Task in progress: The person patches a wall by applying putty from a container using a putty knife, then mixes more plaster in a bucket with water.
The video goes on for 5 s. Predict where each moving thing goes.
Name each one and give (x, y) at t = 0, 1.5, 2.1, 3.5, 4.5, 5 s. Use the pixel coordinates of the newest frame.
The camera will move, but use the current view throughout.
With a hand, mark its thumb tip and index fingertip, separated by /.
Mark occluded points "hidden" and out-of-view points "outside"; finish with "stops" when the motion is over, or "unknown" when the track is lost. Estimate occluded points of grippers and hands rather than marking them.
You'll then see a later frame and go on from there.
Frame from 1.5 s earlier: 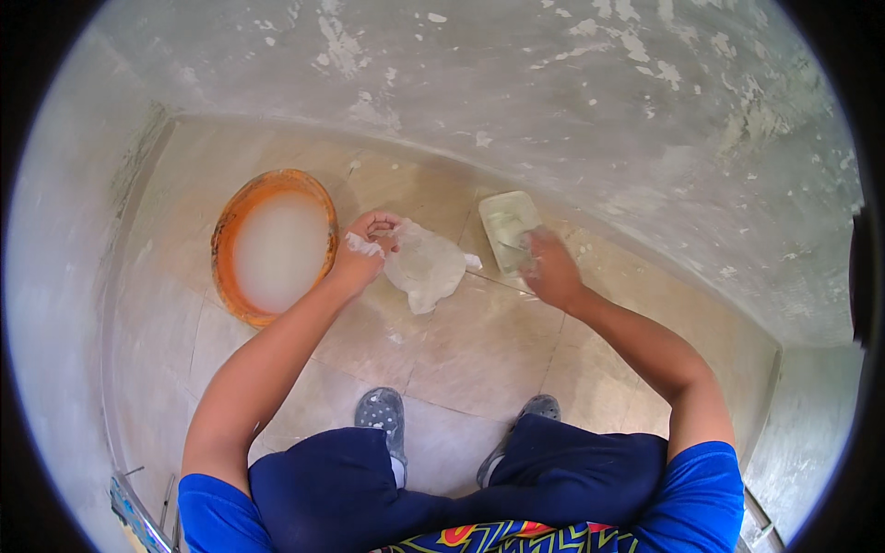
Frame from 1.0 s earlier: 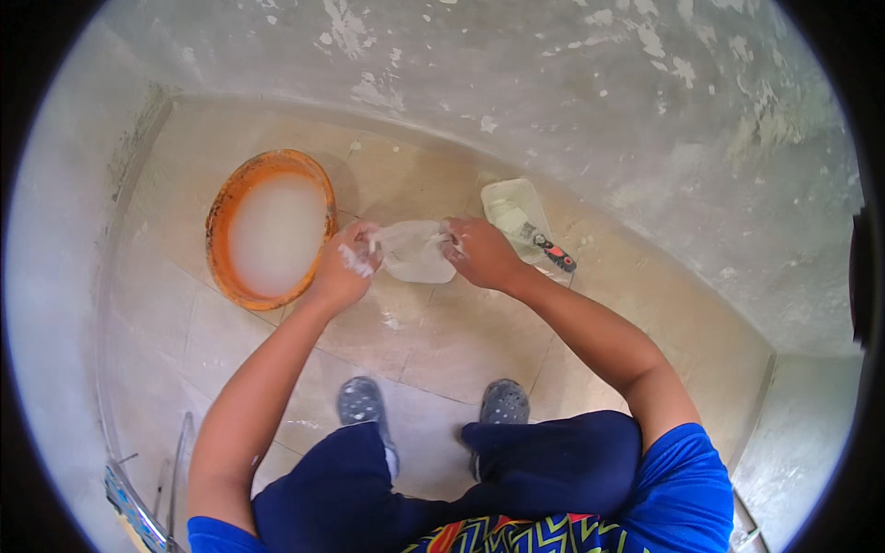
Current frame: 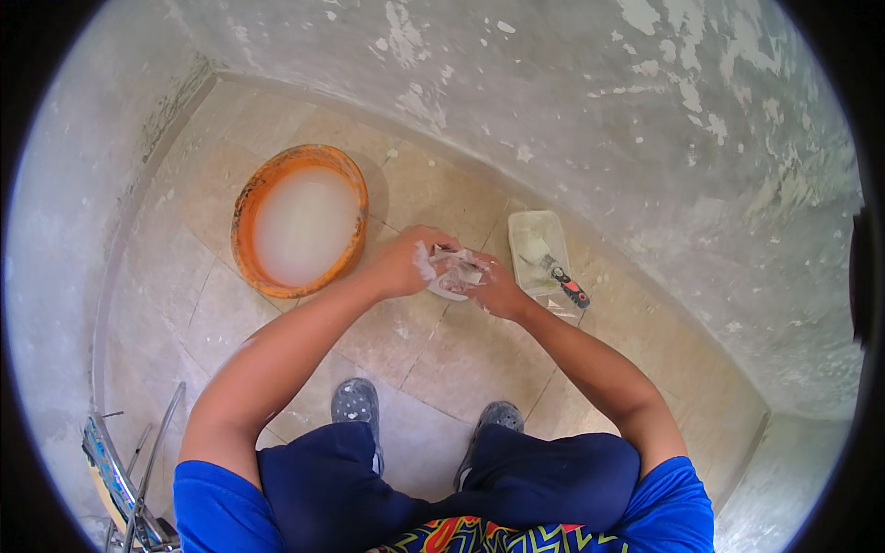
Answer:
left hand: (453, 263)/(453, 254) (451, 252)/(453, 255) (465, 248)/(464, 249) (340, 241)/(321, 227) (325, 239)/(313, 208) (326, 242)/(312, 208)
right hand: (455, 280)/(448, 256) (463, 264)/(466, 253) (475, 280)/(475, 273) (361, 232)/(368, 234) (367, 224)/(361, 222) (364, 218)/(362, 217)

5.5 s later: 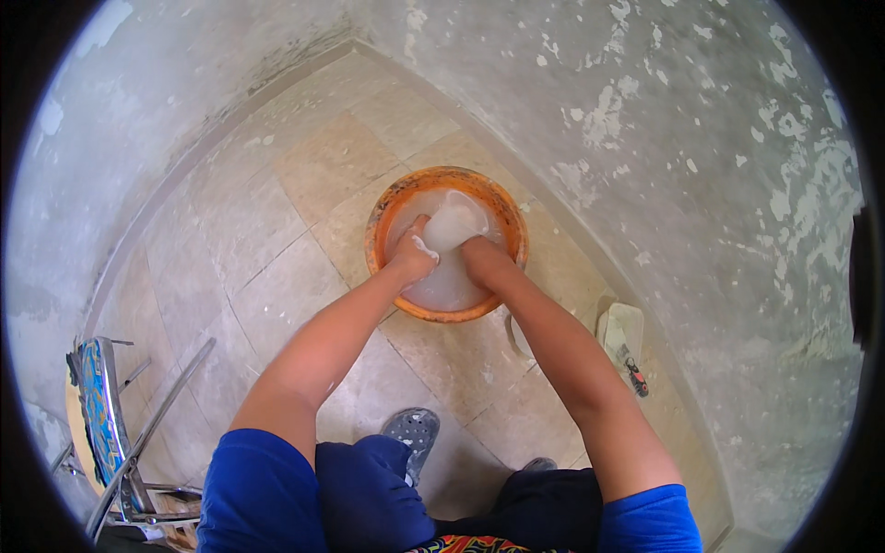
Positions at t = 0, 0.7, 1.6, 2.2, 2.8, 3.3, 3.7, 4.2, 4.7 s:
translucent plastic cup: (454, 224) (445, 223) (462, 200) (658, 323) (645, 346) (647, 346) (628, 318) (441, 261) (462, 257)
left hand: (438, 259)/(435, 222) (417, 249)/(419, 209) (447, 245)/(438, 205) (556, 338)/(587, 306) (544, 352)/(573, 335) (557, 350)/(583, 329) (592, 349)/(595, 294) (432, 296)/(412, 248) (514, 308)/(535, 276)
right hand: (476, 260)/(471, 254) (471, 265)/(469, 266) (465, 240)/(474, 210) (640, 346)/(663, 309) (640, 366)/(647, 328) (644, 360)/(647, 329) (609, 349)/(620, 302) (520, 315)/(518, 317) (608, 321)/(614, 323)

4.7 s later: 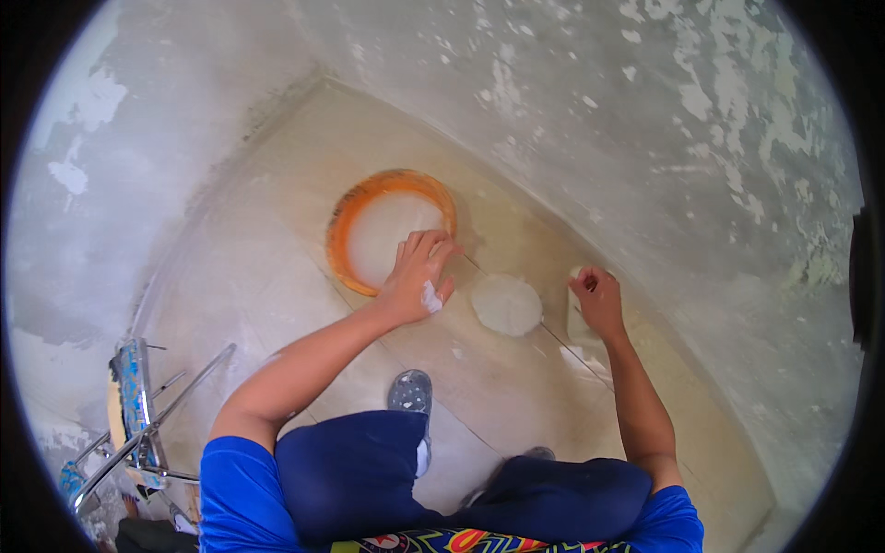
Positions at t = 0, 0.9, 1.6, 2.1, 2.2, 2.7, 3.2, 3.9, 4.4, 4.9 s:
rectangular plastic putty tub: (584, 315) (586, 311) (585, 327) (575, 342) (576, 342) (576, 340) (577, 338) (575, 336) (580, 326) (584, 329)
putty knife with black and red handle: (608, 331) (612, 339) (615, 349) (596, 364) (594, 362) (603, 350) (592, 347) (581, 363) (585, 362) (610, 332)
translucent plastic cup: (395, 241) (416, 226) stops
left hand: (446, 278)/(457, 245) (562, 300)/(560, 272) (566, 314)/(582, 284) (565, 328)/(568, 305) (565, 328)/(569, 308) (561, 325)/(560, 312) (564, 323)/(566, 310) (557, 314)/(568, 298) (561, 313)/(572, 290) (563, 310)/(581, 287)
right hand: (567, 285)/(576, 286) (617, 363)/(626, 359) (613, 375)/(621, 368) (604, 389)/(607, 370) (603, 385)/(605, 367) (602, 374)/(607, 355) (592, 372)/(598, 353) (584, 394)/(591, 364) (584, 400)/(591, 366) (621, 368)/(617, 332)

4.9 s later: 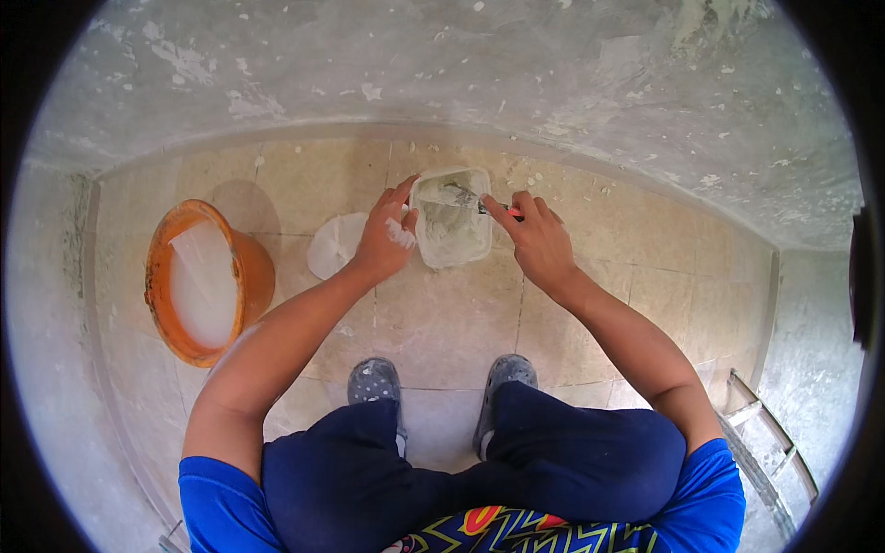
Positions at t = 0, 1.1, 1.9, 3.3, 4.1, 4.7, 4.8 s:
rectangular plastic putty tub: (451, 217) (449, 214) (458, 219) (428, 213) (420, 239) stops
putty knife with black and red handle: (478, 205) (483, 234) (482, 207) (472, 241) (468, 220) hidden hidden
left hand: (413, 213)/(415, 176) (406, 208)/(407, 175) (419, 203)/(434, 174) (392, 210)/(395, 181) (334, 222)/(326, 197) (224, 260)/(180, 259) (227, 252)/(193, 256)
right hand: (524, 231)/(490, 197) (524, 255)/(493, 227) (511, 228)/(486, 203) (488, 254)/(483, 242) (483, 226)/(488, 215) (341, 265)/(330, 252) (342, 255)/(333, 243)

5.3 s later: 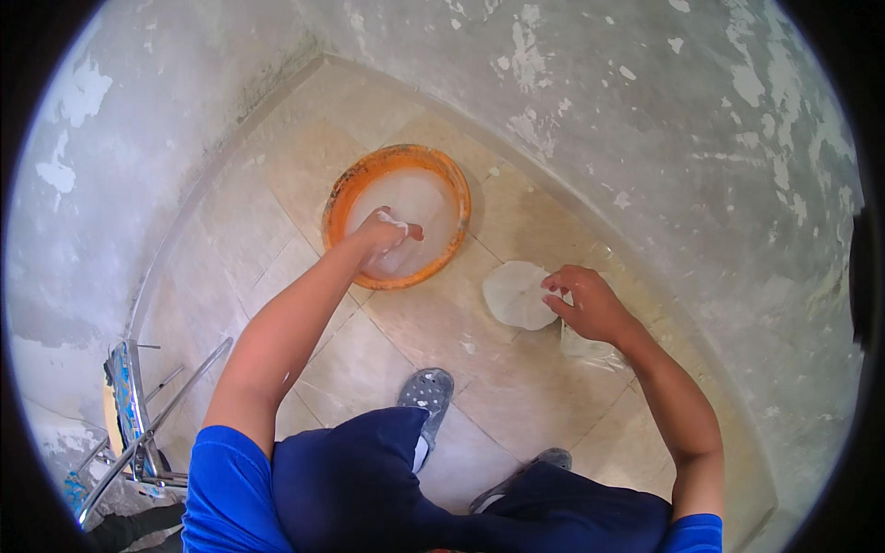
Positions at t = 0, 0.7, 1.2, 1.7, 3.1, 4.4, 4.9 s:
rectangular plastic putty tub: (589, 339) (589, 339) (589, 339) (589, 339) (593, 315) (604, 324) (591, 324)
putty knife with black and red handle: hidden (632, 356) hidden hidden (620, 339) (609, 347) (602, 354)
translucent plastic cup: (413, 216) (517, 220) (586, 285) (579, 278) (421, 196) stops
left hand: (423, 240)/(397, 220) (497, 240)/(516, 190) (548, 274)/(598, 264) (541, 276)/(592, 255) (559, 300)/(576, 263) (591, 284)/(590, 281) (571, 280)/(568, 276)
right hand: (550, 301)/(549, 290) (599, 302)/(600, 300) (601, 329)/(601, 332) (607, 322)/(605, 325) (620, 361)/(626, 346) (612, 381)/(614, 349) (617, 380)/(608, 348)

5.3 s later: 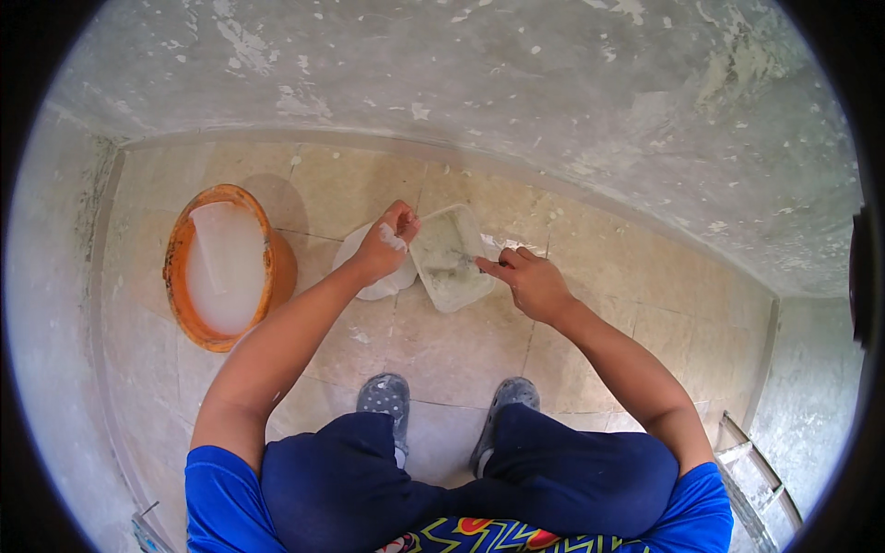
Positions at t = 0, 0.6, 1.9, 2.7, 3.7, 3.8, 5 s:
rectangular plastic putty tub: (451, 257) (455, 269) (457, 276) (457, 254) (440, 182) (440, 179) (419, 181)
putty knife with black and red handle: (476, 261) (480, 250) (487, 260) (493, 262) (506, 189) (508, 186) (483, 220)
left hand: (419, 223)/(412, 223) (435, 229)/(426, 226) (443, 242)/(440, 223) (444, 230)/(438, 213) (374, 149)/(440, 147) (372, 145)/(443, 142) (377, 178)/(431, 168)
right hand: (515, 280)/(481, 261) (521, 264)/(486, 254) (513, 273)/(486, 263) (529, 279)/(509, 257) (520, 224)/(515, 190) (521, 224)/(517, 189) (529, 257)/(494, 213)

